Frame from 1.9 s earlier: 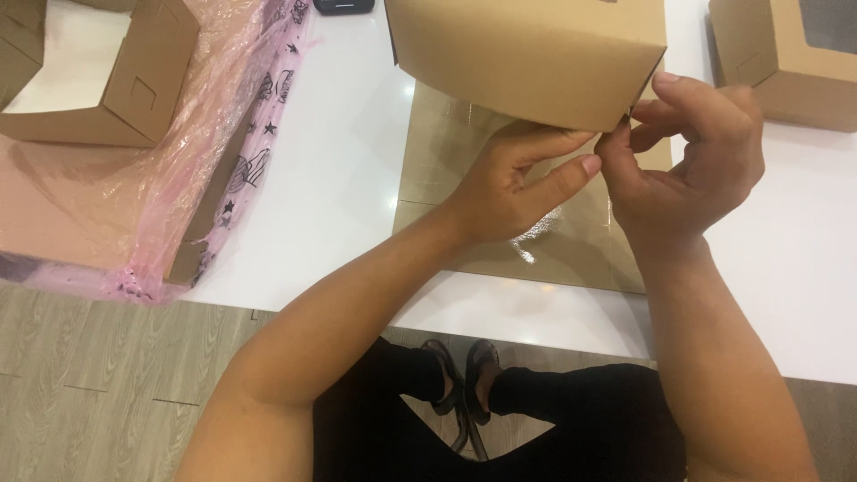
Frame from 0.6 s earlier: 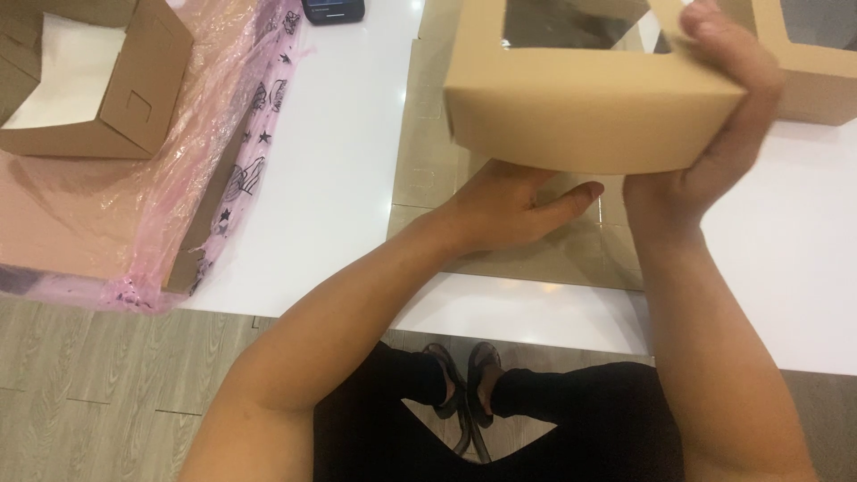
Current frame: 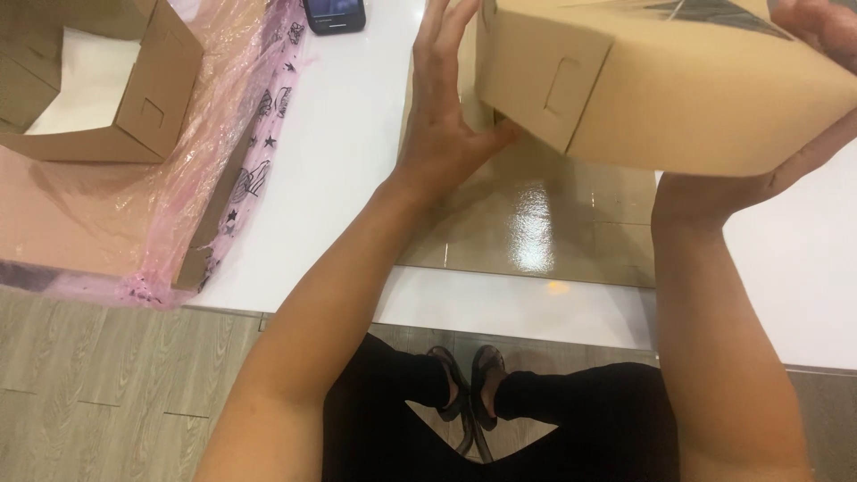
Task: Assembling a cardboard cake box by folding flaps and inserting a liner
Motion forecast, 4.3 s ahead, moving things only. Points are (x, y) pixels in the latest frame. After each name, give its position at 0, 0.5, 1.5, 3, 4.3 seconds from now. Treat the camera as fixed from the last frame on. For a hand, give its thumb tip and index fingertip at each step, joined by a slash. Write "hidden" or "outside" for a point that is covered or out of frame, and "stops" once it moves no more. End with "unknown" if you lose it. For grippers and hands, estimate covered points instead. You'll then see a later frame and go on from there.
brown cardboard cake box with window lid: (649, 83) (575, 114) (535, 127) (541, 148) (532, 130)
left hand: (528, 115)/(473, 4) (433, 62)/(424, 13) (452, 36)/(456, 68) (469, 63)/(491, 74) (108, 75)/(84, 65)
right hand: (780, 67)/(793, 18) (671, 56)/(707, 21) (673, 53)/(648, 31) (605, 81)/(601, 74) (593, 83)/(586, 71)

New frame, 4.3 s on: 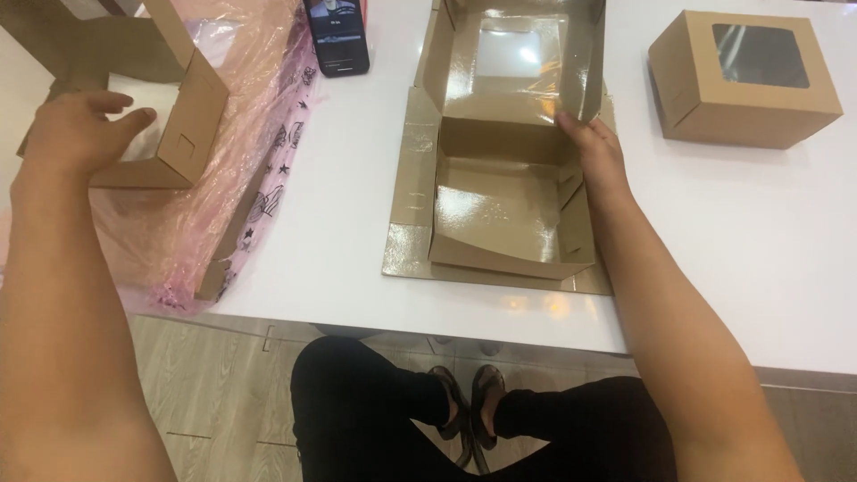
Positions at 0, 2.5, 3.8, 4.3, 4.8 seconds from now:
white paper liner: (145, 107) (253, 89) (500, 213) (504, 202) (501, 214)
left hand: (150, 111)/(129, 103) (200, 91)/(198, 38) (513, 246)/(537, 202) (433, 63)/(387, 33) (414, 63)/(417, 53)
right hand: (559, 115)/(556, 104) (560, 113)/(551, 112) (549, 111)/(544, 118) (570, 107)/(573, 94) (606, 95)/(586, 57)

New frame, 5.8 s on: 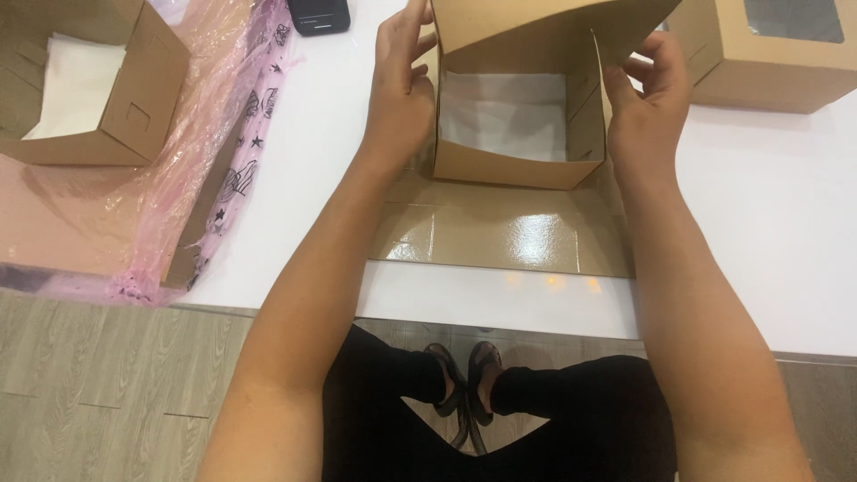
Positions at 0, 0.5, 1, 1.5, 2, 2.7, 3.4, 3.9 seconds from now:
brown cardboard cake box with window lid: (522, 87) (526, 79) (514, 66) (509, 64) (509, 68) (511, 71) (530, 69) (528, 70)
white paper liner: (505, 116) (504, 114) (513, 106) (508, 105) (505, 92) hidden hidden hidden
left hand: (408, 91)/outside (412, 22)/(445, 14) (434, 40)/(440, 3) (444, 40)/outside (454, 40)/outside (455, 50)/(436, 32) (494, 88)/(464, 29) (492, 86)/(461, 28)
right hand: (606, 66)/(614, 46) (675, 45)/(629, 13) (606, 70)/(603, 8) (573, 72)/(594, 20) (569, 71)/(604, 5) (588, 60)/(594, 37) (621, 51)/(605, 25) (600, 65)/(597, 29)

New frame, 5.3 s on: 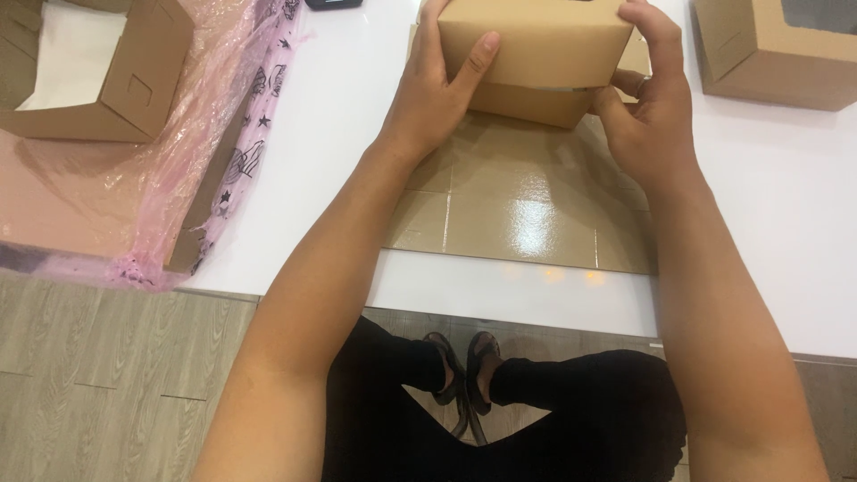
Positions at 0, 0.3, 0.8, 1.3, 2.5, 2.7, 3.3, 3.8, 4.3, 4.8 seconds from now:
brown cardboard cake box with window lid: (533, 56) (531, 57) (532, 53) (544, 58) (542, 64) (548, 68) (542, 64) (540, 63) (543, 48) (543, 33)
white paper liner: hidden hidden hidden (540, 31) (541, 60) (548, 49) (543, 47) (543, 43) (544, 25) (544, 3)
left hand: (489, 34)/outside (490, 38)/outside (495, 49)/outside (458, 58)/outside (472, 24)/outside (510, 54)/outside (526, 97)/(538, 70) (519, 90)/(531, 65) (493, 41)/outside (472, 13)/outside
right hand: (600, 86)/(619, 15) (585, 101)/(613, 25) (585, 97)/(602, 23) (649, 32)/(637, 24) (633, 40)/(648, 4) (619, 53)/(644, 12) (558, 93)/(555, 66) (561, 95)/(564, 65) (598, 61)/(629, 2) (595, 64)/(639, 15)

